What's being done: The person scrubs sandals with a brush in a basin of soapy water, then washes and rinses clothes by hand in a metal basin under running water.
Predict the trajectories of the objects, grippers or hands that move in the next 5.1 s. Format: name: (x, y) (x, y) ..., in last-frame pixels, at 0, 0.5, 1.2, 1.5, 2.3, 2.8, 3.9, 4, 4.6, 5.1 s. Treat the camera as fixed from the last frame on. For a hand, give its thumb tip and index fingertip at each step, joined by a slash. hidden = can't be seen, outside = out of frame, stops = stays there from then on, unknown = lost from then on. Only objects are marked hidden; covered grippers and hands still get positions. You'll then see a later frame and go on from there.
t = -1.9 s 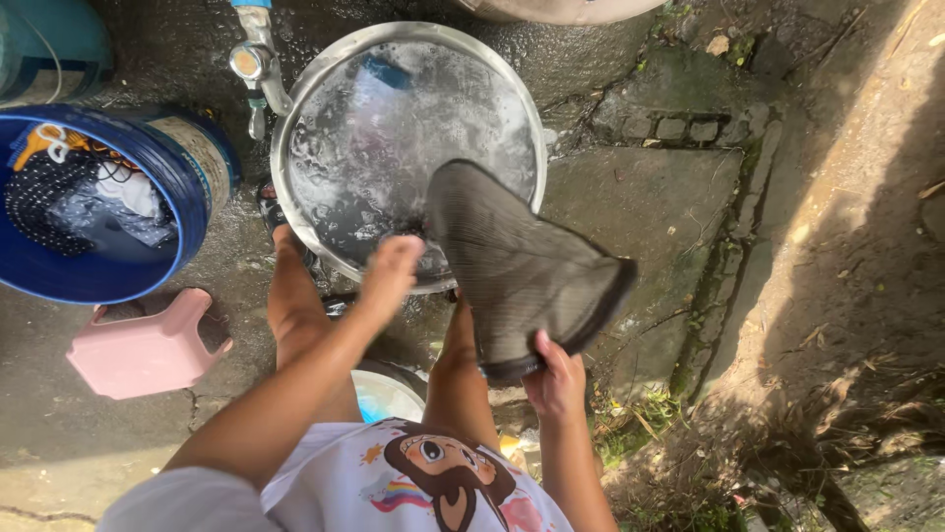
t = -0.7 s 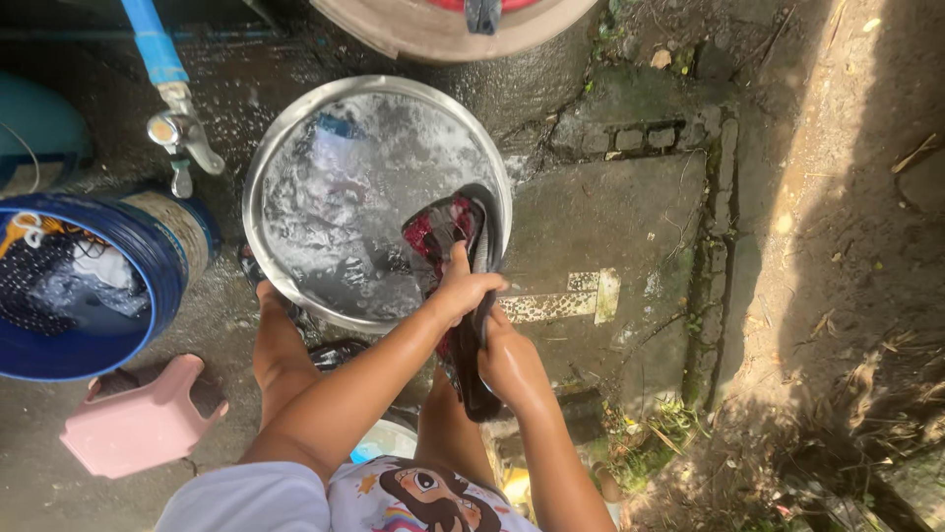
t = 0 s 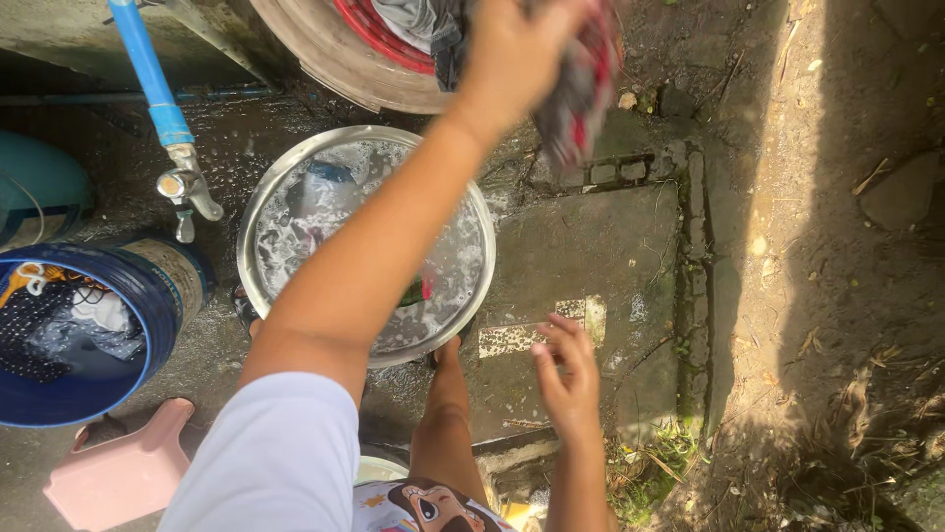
gray and red mat with black trim: (573, 81) hidden hidden hidden (425, 82) stops
white and green mat with pink trim: (413, 293) (413, 293) (415, 297) (414, 297) (394, 331) (376, 278) outside outside (522, 25) (522, 25)
left hand: (577, 1)/outside (383, 118)/(381, 123) (337, 250)/(313, 218) (332, 280)/(330, 265) (354, 394)/(367, 391) (223, 375)/(256, 357) (293, 351)/(292, 329) (302, 356)/(302, 336) (326, 314)/(319, 295) (339, 204)/(336, 180)
right hand: (538, 345)/(539, 326) (488, 310)/(487, 298) (408, 315)/(405, 293) (418, 316)/(407, 305) (436, 328)/(437, 306) (485, 258)/(476, 248) (524, 5)/outside (449, 23)/outside (380, 183)/(375, 161) (417, 284)/(417, 276)

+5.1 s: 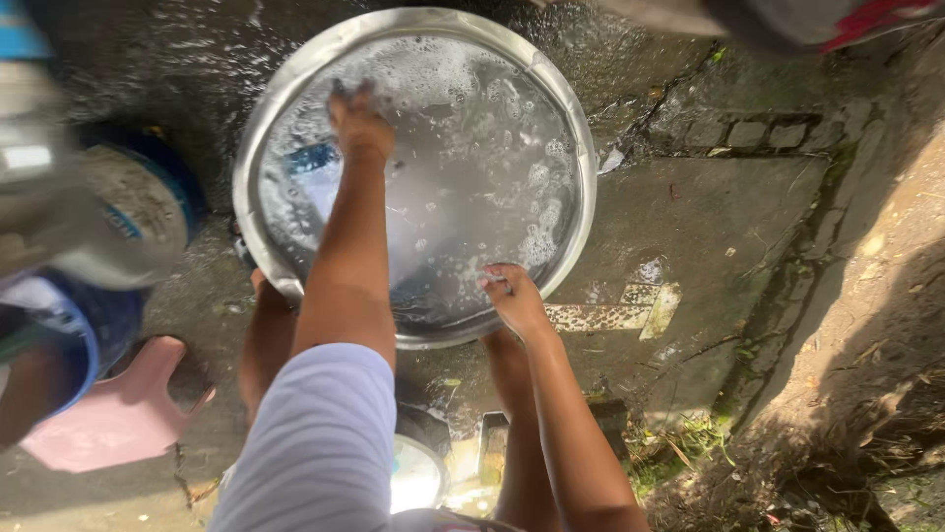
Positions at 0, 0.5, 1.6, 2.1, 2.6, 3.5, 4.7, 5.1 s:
pale blue mat with blue trim: (337, 199) (337, 199) (337, 199) (337, 199) (337, 199) (531, 347) outside (731, 44)
small gray cloth: (362, 100) (471, 279) (392, 134) hidden hidden hidden hidden hidden
left hand: (382, 132)/(380, 93) (482, 320)/(495, 300) (352, 340)/(346, 333) (266, 344)/(262, 331) (348, 217)/(315, 170) (496, 478)/(504, 443) (942, 111)/outside (370, 243)/(343, 201)
right hand: (486, 282)/(487, 268) (505, 247)/(488, 236) (419, 143)/(416, 111) unknown

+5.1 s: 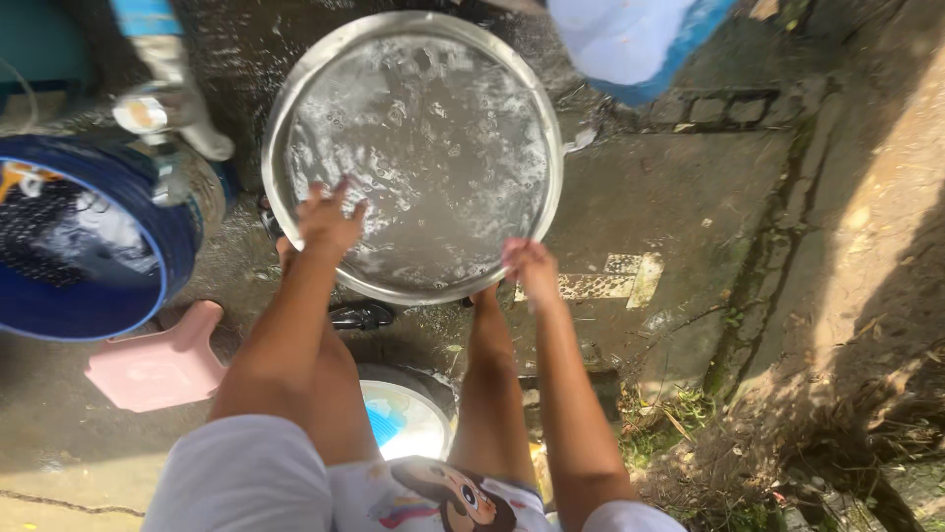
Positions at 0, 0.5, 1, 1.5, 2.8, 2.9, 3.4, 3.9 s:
small olive-brown cloth: hidden hidden hidden hidden (465, 230) (439, 256) (473, 300) (436, 238)
left hand: (368, 207)/(347, 175) (382, 188)/(357, 156) (474, 139)/(461, 112) (406, 166)/(394, 153) (435, 225)/(434, 233) (442, 226)/(438, 224) (448, 271)/(458, 268) (453, 280)/(458, 268)
right hand: (515, 249)/(510, 241) (481, 255)/(480, 248) (511, 235)/(508, 229) (499, 236)/(496, 229) (443, 265)/(448, 268) (446, 273)/(452, 274) (510, 286)/(466, 263) (402, 245)/(396, 196)

